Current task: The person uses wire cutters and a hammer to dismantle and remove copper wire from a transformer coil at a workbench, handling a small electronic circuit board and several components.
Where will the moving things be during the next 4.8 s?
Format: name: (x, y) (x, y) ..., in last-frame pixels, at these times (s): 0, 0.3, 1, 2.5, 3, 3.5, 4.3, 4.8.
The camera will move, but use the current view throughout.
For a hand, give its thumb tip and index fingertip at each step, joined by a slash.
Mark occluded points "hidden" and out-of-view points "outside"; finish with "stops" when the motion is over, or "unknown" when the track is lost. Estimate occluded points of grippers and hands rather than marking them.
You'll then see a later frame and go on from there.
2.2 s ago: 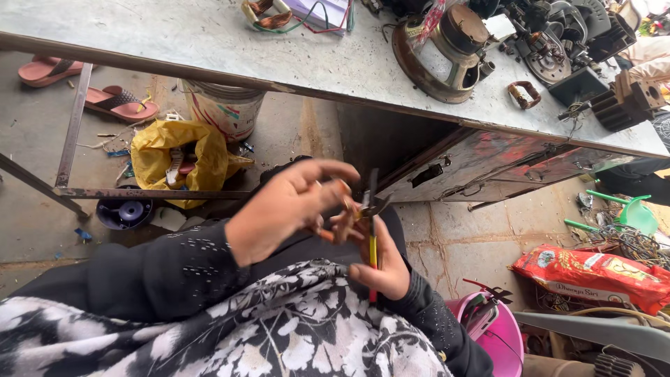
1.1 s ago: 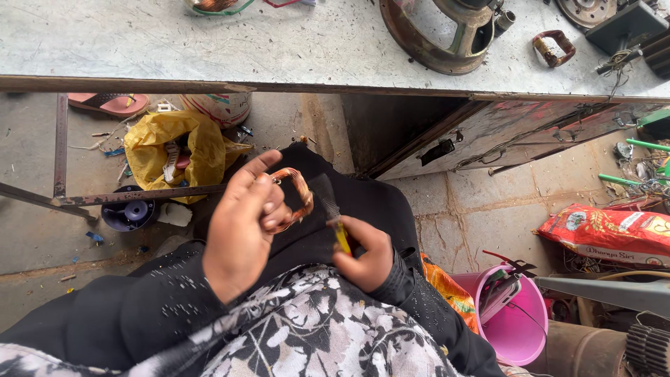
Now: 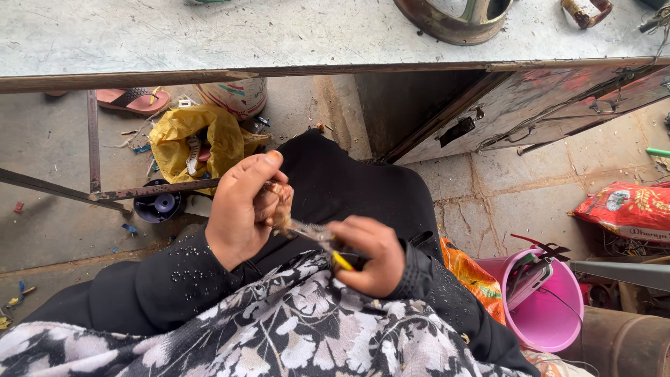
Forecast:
copper wire coil: (275, 207) (273, 206) (286, 199) (275, 171) (279, 190) (272, 192) (278, 183) (285, 208)
wire cutters with yellow and red handles: (328, 243) (326, 245) (331, 228) (329, 233) (327, 239) (321, 241) (340, 232) (331, 236)
left hand: (268, 155)/(276, 178) (272, 151)/(278, 177) (275, 165)/(276, 182) (243, 141)/(266, 165) (248, 155)/(251, 185) (269, 149)/(247, 177) (269, 137)/(257, 175) (296, 164)/(280, 195)
right hand: (343, 262)/(333, 219) (335, 271)/(315, 238) (334, 259)/(332, 216) (337, 270)/(315, 241) (331, 276)/(306, 253) (324, 263)/(313, 254) (347, 244)/(349, 215) (340, 245)/(339, 214)

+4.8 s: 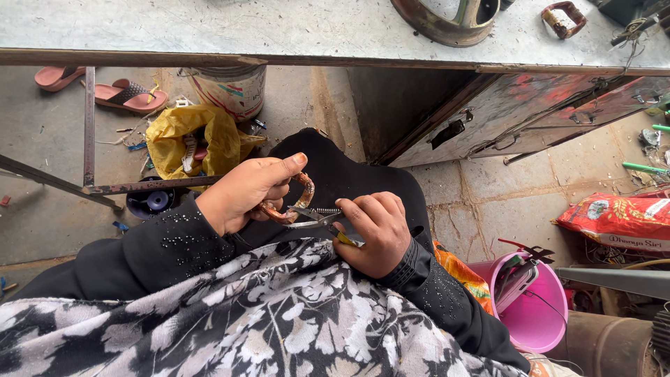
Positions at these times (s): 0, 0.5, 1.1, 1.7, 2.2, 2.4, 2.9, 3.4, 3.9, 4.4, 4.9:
copper wire coil: (287, 196) (291, 194) (297, 197) (289, 190) (275, 190) (271, 191) (283, 200) (293, 221) (283, 211) (287, 220) (275, 209)
wire cutters with yellow and red handles: (331, 223) (335, 222) (338, 212) (340, 212) (333, 209) (330, 212) (337, 216) (325, 235) (326, 224) (323, 229) (359, 187)
left hand: (299, 154)/(282, 184) (298, 154)/(290, 185) (302, 157)/(302, 184) (284, 152)/(278, 182) (263, 154)/(258, 185) (258, 153)/(258, 182) (265, 157)/(268, 187) (307, 187)/(299, 210) (284, 165)/(286, 192) (299, 182)/(301, 208) (270, 158)/(289, 177)
right hand: (339, 233)/(338, 202) (340, 234)/(344, 204) (342, 231)/(343, 196) (341, 223)/(344, 194) (341, 217)/(338, 188) (341, 223)/(332, 198) (341, 223)/(332, 192) (342, 240)/(328, 212) (337, 231)/(327, 201) (335, 235)/(325, 214) (352, 197)/(332, 180)

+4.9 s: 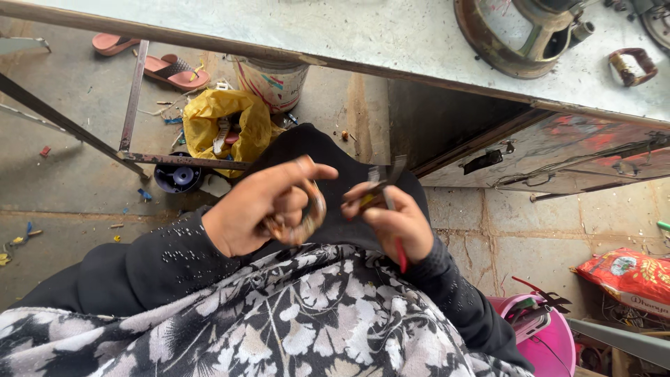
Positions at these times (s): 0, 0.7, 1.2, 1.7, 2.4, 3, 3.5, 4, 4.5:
copper wire coil: (296, 213) (277, 165) (300, 195) (292, 191) (290, 189) (294, 188) (267, 176) (291, 202) (274, 187)
wire cutters with yellow and red handles: (385, 204) (374, 206) (338, 213) (339, 213) (351, 216) (354, 210) (337, 252) (335, 243) (331, 249)
left hand: (300, 160)/(317, 182) (271, 120)/(302, 143) (294, 153)/(291, 188) (285, 154)/(281, 190) (283, 145)/(272, 185) (272, 148)/(274, 180) (239, 127)/(236, 167) (275, 153)/(269, 185) (240, 129)/(241, 169)
right hand: (376, 213)/(358, 191) (360, 233)/(338, 185) (340, 226)/(343, 174) (341, 229)/(345, 175) (348, 231)/(346, 190) (359, 223)/(355, 189) (337, 285)/(311, 268) (341, 273)/(316, 270) (334, 286)/(316, 277)

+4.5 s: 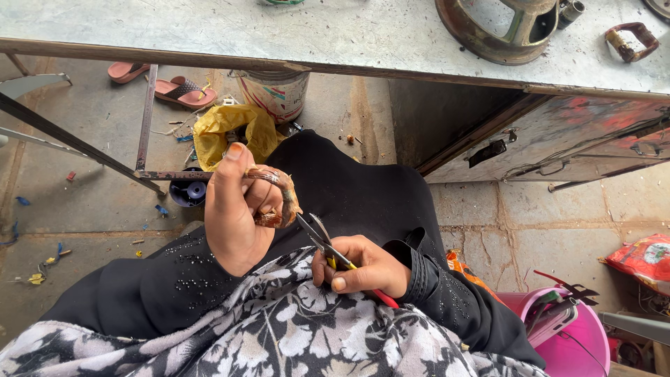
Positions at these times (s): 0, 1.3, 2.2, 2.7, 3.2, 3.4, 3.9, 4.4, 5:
copper wire coil: (271, 197) (292, 232) (298, 222) (304, 227) (310, 234) (299, 224) (281, 189) (298, 194) (297, 175)
wire cutters with yellow and red handles: (333, 252) (325, 250) (335, 245) (336, 243) (350, 248) (349, 244) (335, 215) (337, 215) (334, 195)
left hand: (234, 145)/(239, 182) (304, 189)/(302, 218) (303, 174)/(301, 204) (314, 186)/(315, 213) (339, 244)/(344, 236) (325, 231)/(330, 223) (267, 172)/(272, 170) (308, 185)/(301, 180) (313, 166)/(295, 173)
right hand: (337, 287)/(320, 280) (342, 258)/(329, 224) (342, 256)/(343, 226) (341, 254)/(338, 234) (338, 264)/(321, 235) (347, 294)/(317, 214) (327, 253)/(321, 193) (339, 240)/(328, 198) (345, 218)/(338, 180)

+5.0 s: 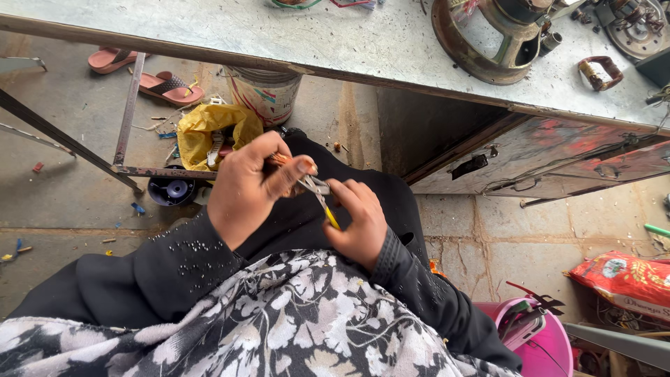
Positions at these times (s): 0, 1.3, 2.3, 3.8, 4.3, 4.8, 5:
copper wire coil: (291, 173) (260, 146) (239, 188) (252, 171) (307, 194) (311, 179) (313, 184)
wire cutters with yellow and red handles: (322, 197) (298, 163) (278, 215) (334, 192) (353, 195) (354, 192) (346, 187)
left hand: (309, 165)/(289, 171) (269, 128)/(253, 142) (243, 136)/(238, 167) (238, 119)/(271, 147) (283, 164)/(312, 182) (299, 183)/(311, 183) (307, 191)/(314, 191)
right hand: (331, 220)/(327, 182) (312, 188)/(318, 153) (284, 253)/(283, 209) (321, 205)/(333, 171) (329, 200)/(339, 182) (336, 205)/(350, 187) (336, 198)/(357, 174)

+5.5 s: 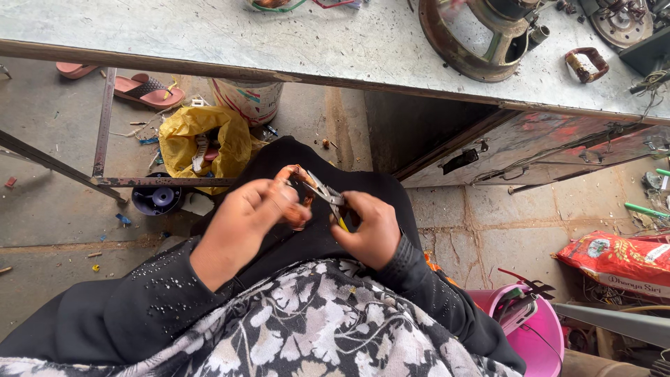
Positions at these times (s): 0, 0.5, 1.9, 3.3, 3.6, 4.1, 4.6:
copper wire coil: (295, 194) (299, 187) (299, 197) (272, 198) (276, 227) (276, 247) (280, 252)
wire cutters with yellow and red handles: (336, 204) (340, 200) (315, 220) (332, 234) (327, 244) (318, 266) (324, 265)
left hand: (285, 192)/(295, 204) (288, 189)/(297, 193) (320, 219)/(312, 190) (254, 159)/(265, 191) (272, 164)/(276, 211) (297, 188)/(276, 239) (305, 199)/(272, 242)
right hand: (337, 218)/(344, 196) (336, 213)/(351, 193) (308, 238)/(317, 202) (342, 253)/(332, 211) (347, 253)/(338, 212) (338, 272)/(324, 238) (343, 279)/(325, 242)

